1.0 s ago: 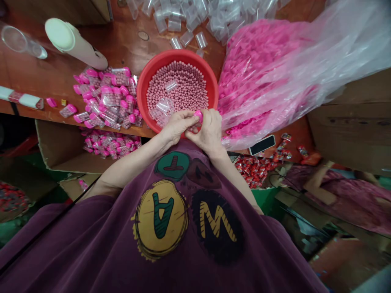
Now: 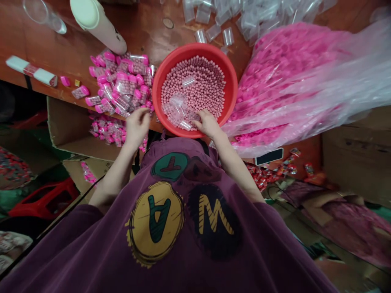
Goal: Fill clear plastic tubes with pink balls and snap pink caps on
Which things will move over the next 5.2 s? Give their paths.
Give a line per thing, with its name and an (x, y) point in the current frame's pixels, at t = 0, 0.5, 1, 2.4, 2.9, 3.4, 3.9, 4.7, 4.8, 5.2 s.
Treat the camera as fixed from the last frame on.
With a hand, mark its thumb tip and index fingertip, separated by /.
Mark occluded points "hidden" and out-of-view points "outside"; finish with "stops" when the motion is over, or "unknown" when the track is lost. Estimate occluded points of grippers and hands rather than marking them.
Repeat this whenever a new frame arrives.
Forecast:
clear plastic tube: (193, 119) (197, 110) (188, 108) hidden (193, 94) (199, 101) (206, 125) (220, 124) (218, 124) (215, 125)
pink cap: hidden hidden hidden hidden hidden hidden (225, 141) (229, 117) (228, 117) (225, 118)
left hand: (147, 114)/(150, 110) (200, 107)/(198, 112) (187, 112)/(191, 113) unknown
right hand: (193, 122)/(192, 116) (193, 114)/(197, 105) (196, 102)/(192, 98) (199, 101)/(197, 96) (190, 101)/(194, 92) (208, 105)/(208, 100) (226, 140)/(225, 137) (232, 122)/(228, 120) (232, 122)/(225, 120) (226, 127)/(219, 116)

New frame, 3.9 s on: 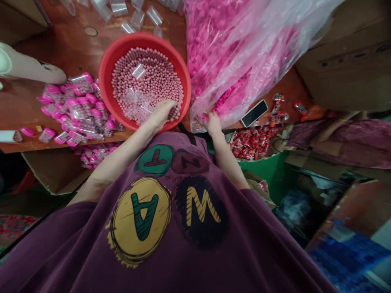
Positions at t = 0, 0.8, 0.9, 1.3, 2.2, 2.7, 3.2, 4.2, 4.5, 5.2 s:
clear plastic tube: (173, 112) (182, 105) (179, 105) (176, 108) (174, 107) (172, 105) (175, 108) (171, 116) (175, 116) (170, 112)
pink cap: (205, 119) (185, 94) (183, 95) (179, 97) (180, 101) (175, 93) (176, 96) (175, 103) (180, 104) (174, 106)
left hand: (179, 101)/(178, 107) (190, 105)/(190, 101) (188, 102)/(188, 101) (184, 103)/(185, 104) (183, 106)/(182, 110) (182, 99)/(181, 104) (181, 100)/(183, 99) (173, 98)/(174, 110) (176, 100)/(178, 110) (175, 112)/(174, 105)
right hand: (206, 118)/(205, 115) (188, 97)/(187, 98) (187, 98)/(184, 99) (183, 104)/(175, 97) (180, 98)/(177, 96) (177, 101)/(173, 95) (177, 105)/(171, 93) (163, 125)/(170, 97) (165, 123)/(172, 94) (168, 122)/(167, 104)

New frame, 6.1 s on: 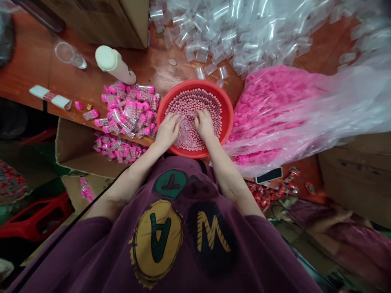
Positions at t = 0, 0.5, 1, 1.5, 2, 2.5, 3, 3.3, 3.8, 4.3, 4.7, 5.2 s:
clear plastic tube: (192, 115) (196, 107) (208, 121) (211, 131) (212, 141) (214, 148) (226, 159) (245, 167) (237, 158) (239, 157) (238, 163) (235, 164)
pink cap: hidden hidden hidden hidden hidden (254, 145) (248, 160) (241, 143) (243, 137) (236, 136) (237, 142) (235, 142)
left hand: (177, 124)/(180, 118) (189, 109)/(190, 108) (202, 125)/(203, 122) (206, 133)/(204, 132) (208, 127)/(210, 135) (217, 128)/(217, 138) (225, 139)/(222, 143) (239, 157)/(235, 148) (233, 152)/(229, 141) (239, 151)/(231, 141) (242, 153)/(229, 144) (239, 155)/(228, 147)
right hand: (196, 118)/(192, 111) (207, 138)/(204, 130) (242, 153)/(245, 149) (247, 146)/(252, 145) (243, 141)/(249, 140) (250, 139)/(249, 138) (251, 156)/(254, 158) (245, 150)/(241, 144) (233, 143)/(237, 135) (238, 145)/(234, 138) (244, 152)/(236, 141) (239, 153)/(232, 147)

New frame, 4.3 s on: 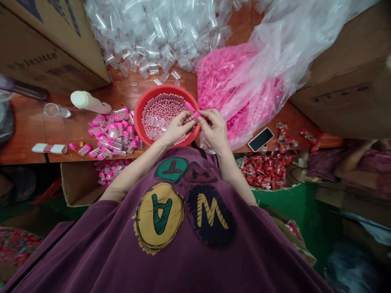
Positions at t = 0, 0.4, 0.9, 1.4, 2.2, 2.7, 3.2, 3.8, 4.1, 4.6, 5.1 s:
clear plastic tube: (191, 119) (191, 122) (190, 124) (191, 126) (194, 129) (190, 124) hidden hidden hidden hidden hidden
pink cap: (193, 110) (195, 113) (194, 115) (195, 120) (197, 119) (194, 118) hidden hidden hidden hidden hidden
clear plastic tube: hidden hidden hidden hidden hidden hidden (166, 132) (170, 126) (176, 127) (167, 112) (179, 121)
left hand: (201, 120)/(195, 117) (203, 120)/(194, 119) (202, 123)/(194, 122) (204, 127)/(197, 126) (198, 117)/(196, 124) (199, 123)/(194, 119) unknown
right hand: (197, 116)/(195, 113) (201, 117)/(197, 115) (200, 120)/(196, 121) (201, 120)/(196, 122) (185, 134)/(192, 115) (188, 132)/(193, 113) (169, 140)/(165, 130) (174, 128)/(173, 128) (188, 132)/(184, 131) (218, 139)/(214, 138) unknown

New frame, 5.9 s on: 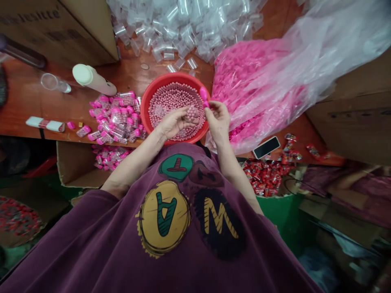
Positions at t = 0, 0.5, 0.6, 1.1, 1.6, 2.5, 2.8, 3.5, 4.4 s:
clear plastic tube: (192, 115) (187, 117) (188, 117) (186, 119) (188, 122) (190, 118) (187, 115) (188, 116) (194, 124)
pink cap: (204, 98) (196, 105) (195, 104) (194, 109) (190, 111) (200, 105) (200, 105) (191, 107) (202, 114)
left hand: (190, 113)/(196, 108) (187, 115)/(192, 111) (188, 115)/(192, 112) (189, 120)/(194, 115) (189, 123)/(194, 118) (186, 116)/(191, 114) (184, 110)/(190, 109) (195, 115)/(195, 111) (203, 116)/(200, 119)
right hand: (206, 107)/(207, 103) (199, 110)/(200, 108) (199, 110)/(199, 108) (197, 114)/(196, 117) (193, 116)/(194, 117) (201, 113)/(202, 108) (201, 112)/(201, 106) (196, 111)/(195, 111) (206, 107)/(201, 99)

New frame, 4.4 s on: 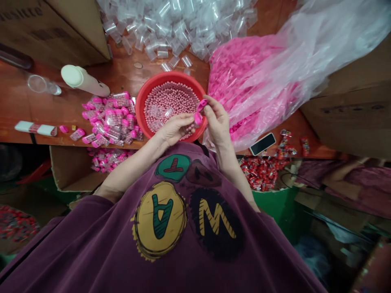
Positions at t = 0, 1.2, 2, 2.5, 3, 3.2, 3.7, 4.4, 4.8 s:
clear plastic tube: hidden hidden (179, 119) (177, 105) (185, 115) (185, 116) (185, 122) (180, 125) (180, 124)
pink cap: hidden hidden hidden hidden hidden (226, 137) (215, 122) (192, 111) (187, 118)
left hand: (199, 116)/(197, 119) (126, 154)/(125, 152) (183, 121)/(184, 117) (176, 112)/(180, 112) (189, 119)/(191, 115) (186, 118)/(191, 114) (185, 117)/(190, 117) (184, 123)/(185, 121) (184, 123)/(182, 122)
right hand: (203, 107)/(197, 99) (178, 118)/(174, 110) (181, 124)/(178, 113) unknown

